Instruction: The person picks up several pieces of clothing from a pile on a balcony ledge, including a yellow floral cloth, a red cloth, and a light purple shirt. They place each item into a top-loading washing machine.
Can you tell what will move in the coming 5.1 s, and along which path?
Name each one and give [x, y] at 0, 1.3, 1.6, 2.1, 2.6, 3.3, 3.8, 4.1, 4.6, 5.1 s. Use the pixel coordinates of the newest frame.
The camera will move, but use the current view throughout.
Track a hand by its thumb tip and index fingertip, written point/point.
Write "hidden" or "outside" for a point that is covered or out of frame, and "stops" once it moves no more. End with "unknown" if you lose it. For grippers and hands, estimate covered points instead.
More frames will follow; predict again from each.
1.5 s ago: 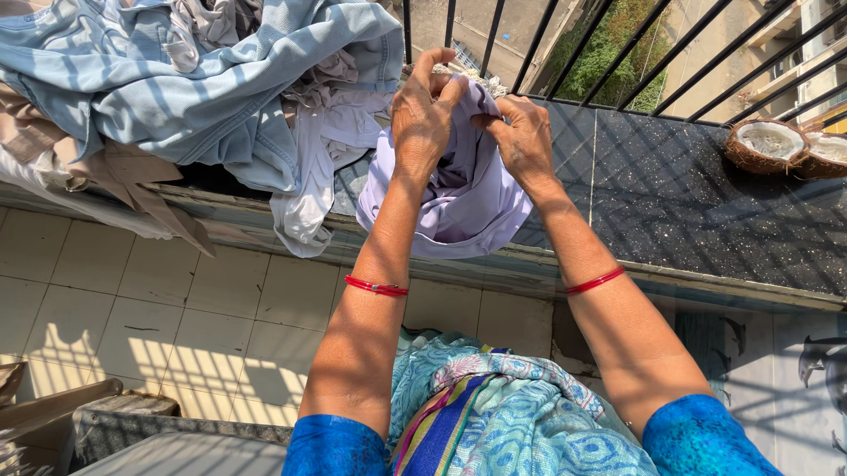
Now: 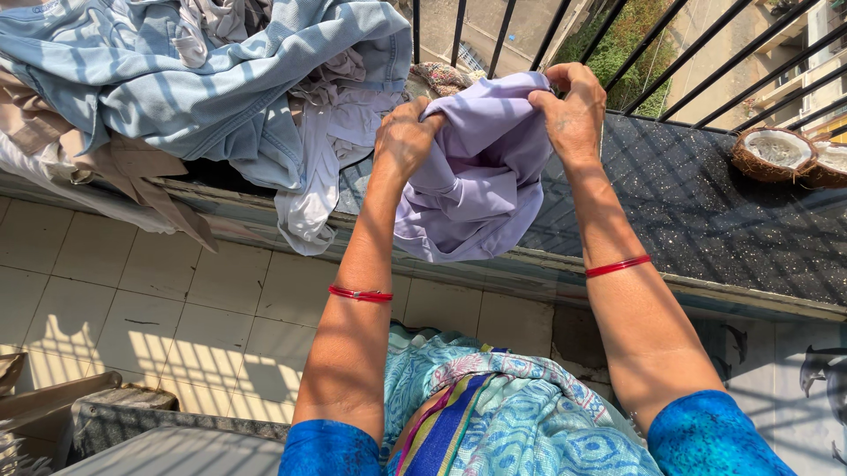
light purple shirt: [471, 169] [464, 174] [462, 180] [467, 181] [453, 171] [455, 188] [452, 191] [447, 193] [447, 178] [455, 191]
left hand: [442, 119]/[439, 112] [435, 97]/[459, 97] [466, 138]/[471, 136] [440, 109]/[451, 107] [376, 101]/[357, 101] [442, 146]/[433, 132] [439, 124]/[432, 126] [433, 114]/[435, 117] [405, 111]/[410, 117] [373, 163]/[368, 158]
right hand: [533, 93]/[548, 76] [488, 109]/[473, 122] [499, 125]/[487, 101] [497, 130]/[494, 128] [604, 60]/[601, 68] [504, 146]/[510, 145] [462, 124]/[447, 119] [463, 146]/[451, 134] [525, 108]/[519, 106] [435, 191]/[438, 151]

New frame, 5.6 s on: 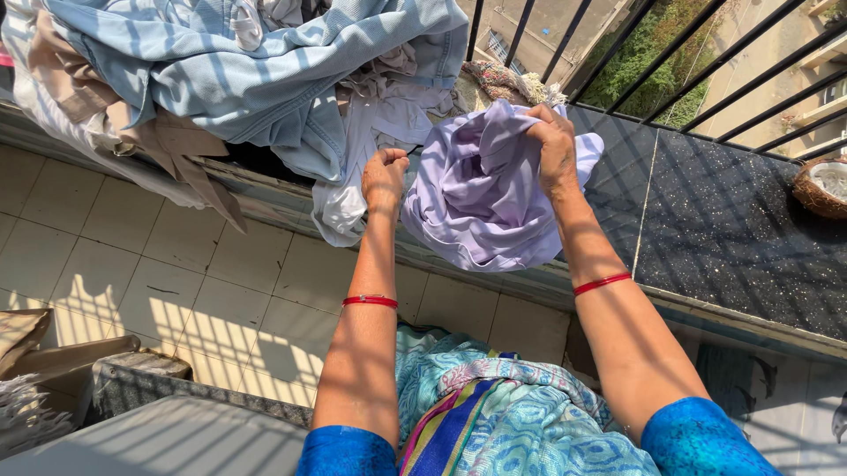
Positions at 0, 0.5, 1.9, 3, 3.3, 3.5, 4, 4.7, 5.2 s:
light purple shirt: [490, 185] [501, 189] [499, 185] [486, 174] [502, 179] [504, 178] [487, 170] [482, 175] [481, 163]
left hand: [405, 160]/[401, 153] [455, 156]/[448, 128] [468, 128]/[473, 111] [463, 80]/[443, 64] [495, 108]/[490, 90] [489, 113]/[488, 92] [459, 49]/[456, 28] [476, 65]/[478, 51] [445, 87]/[447, 73]
right hand: [532, 133]/[522, 127] [546, 146]/[534, 118] [508, 82]/[516, 92] [528, 106]/[506, 95] [524, 92]/[515, 100] [530, 90]/[519, 96] [509, 96]/[520, 75] [497, 88]/[498, 91] [526, 54]/[509, 74]

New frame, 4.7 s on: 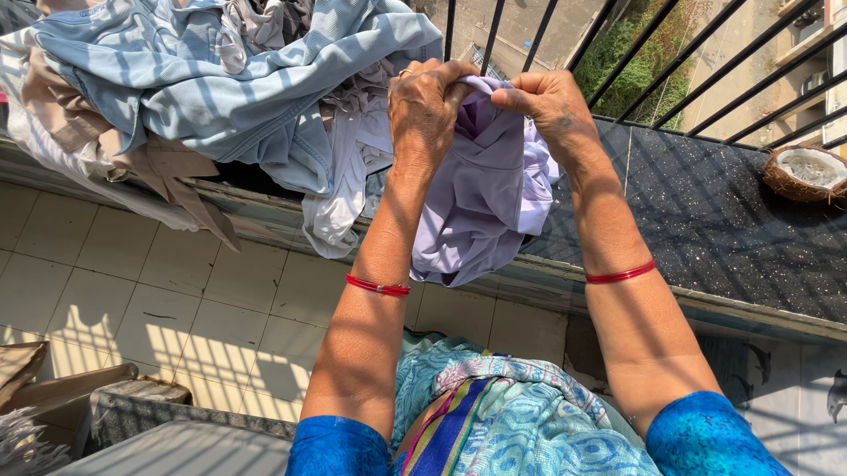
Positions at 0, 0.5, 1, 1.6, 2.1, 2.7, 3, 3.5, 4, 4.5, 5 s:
light purple shirt: [482, 182] [480, 171] [479, 166] [473, 178] [482, 179] [483, 184] [480, 180] [483, 168] [495, 111] [486, 140] [501, 107]
left hand: [472, 78]/[473, 65] [443, 99]/[444, 86] [455, 109]/[450, 109] [431, 87]/[425, 68] [465, 153]/[449, 98] [457, 152]/[445, 138] [434, 151]/[389, 110] [448, 112]/[437, 107] outside [497, 74]/[497, 49] [482, 134]/[461, 117]
right hand: [492, 99]/[494, 102] [519, 66]/[503, 86] [522, 61]/[517, 85] [510, 87]/[509, 92] [541, 179]/[561, 151] [552, 125]/[556, 115] [532, 119]/[537, 108] [546, 100]/[535, 93] outside [505, 81]/[498, 74] [578, 30]/[561, 27]

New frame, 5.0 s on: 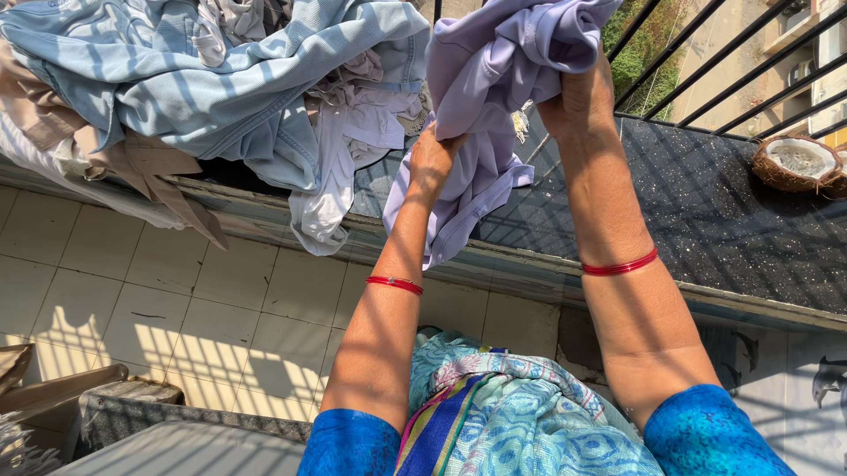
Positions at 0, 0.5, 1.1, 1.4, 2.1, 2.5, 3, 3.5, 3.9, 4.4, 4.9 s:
light purple shirt: [490, 106] [464, 145] [493, 94] [494, 95] [465, 137] [441, 154] [361, 194] [175, 316] [41, 421] outside outside
left hand: [471, 132]/[450, 116] [462, 105]/[461, 94] [473, 178]/[417, 97] [448, 148]/[435, 139] [434, 107]/[436, 96] [409, 131]/[412, 116] [335, 180]/[334, 158] [162, 282]/[161, 246] [39, 376]/[52, 324] outside outside
right hand: [564, 28]/[548, 25] [478, 156]/[496, 76] [510, 73]/[516, 56] [512, 76]/[512, 64] [483, 143]/[480, 122] [467, 146]/[453, 136] [397, 171]/[384, 165] [234, 255]/[219, 237] [140, 323]/[126, 311] [51, 374]/[36, 366] outside

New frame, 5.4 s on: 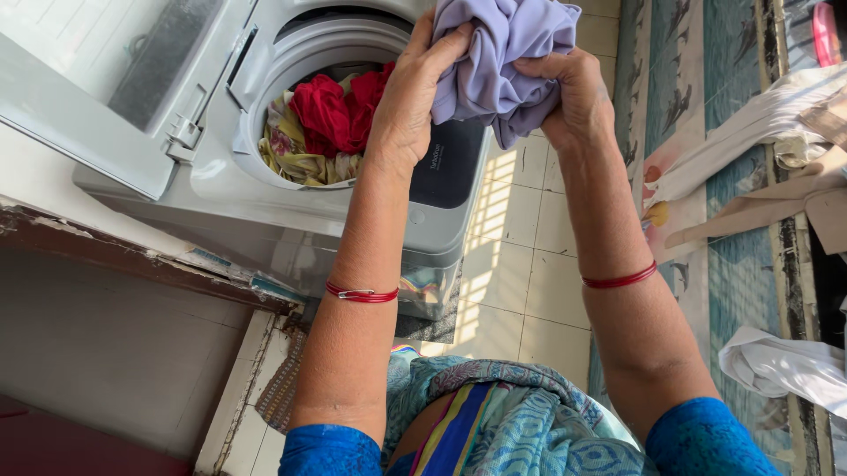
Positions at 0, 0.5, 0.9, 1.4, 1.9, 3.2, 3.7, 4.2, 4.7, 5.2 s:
light purple shirt: [500, 61] [327, 84] [327, 84] [327, 84] [351, 98] [379, 125] [382, 126] [385, 133] [359, 128] [351, 119]
left hand: [459, 33]/[465, 1] [299, 19]/[305, 29] [325, 14]/[333, 24] [363, 35]/[384, 57] [355, 172]/[374, 126] [384, 155]/[377, 133] [389, 167]/[376, 137] [383, 170]/[379, 142] [376, 137]/[372, 109] [372, 106]/[373, 58]
right hand: [526, 61]/[517, 35] [415, 33]/[419, 31] [399, 33]/[398, 35] [382, 61]/[367, 58] [417, 153]/[375, 130] [392, 157]/[387, 149] [403, 162]/[385, 139] [409, 162]/[386, 147] [400, 126]/[384, 116] [398, 97]/[377, 66]

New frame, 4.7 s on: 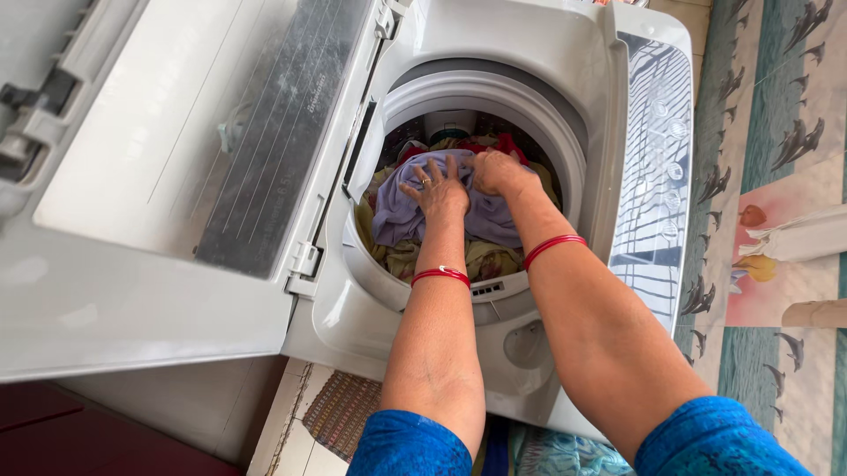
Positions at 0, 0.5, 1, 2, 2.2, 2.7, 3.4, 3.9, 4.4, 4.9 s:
light purple shirt: [443, 198] [473, 257] [473, 257] [473, 257] [473, 257] [473, 257] [473, 257] [473, 257] [473, 257] hidden
left hand: [454, 192]/[449, 153] [473, 192]/[481, 131] [530, 228]/[503, 163] [538, 250]/[517, 188] [545, 253]/[523, 190] [627, 256]/[609, 178] outside outside outside outside
right hand: [483, 178]/[461, 160] [518, 193]/[489, 147] [564, 257]/[564, 192] [554, 271]/[558, 203] [572, 281]/[574, 205] [662, 299]/[667, 214] outside outside outside outside

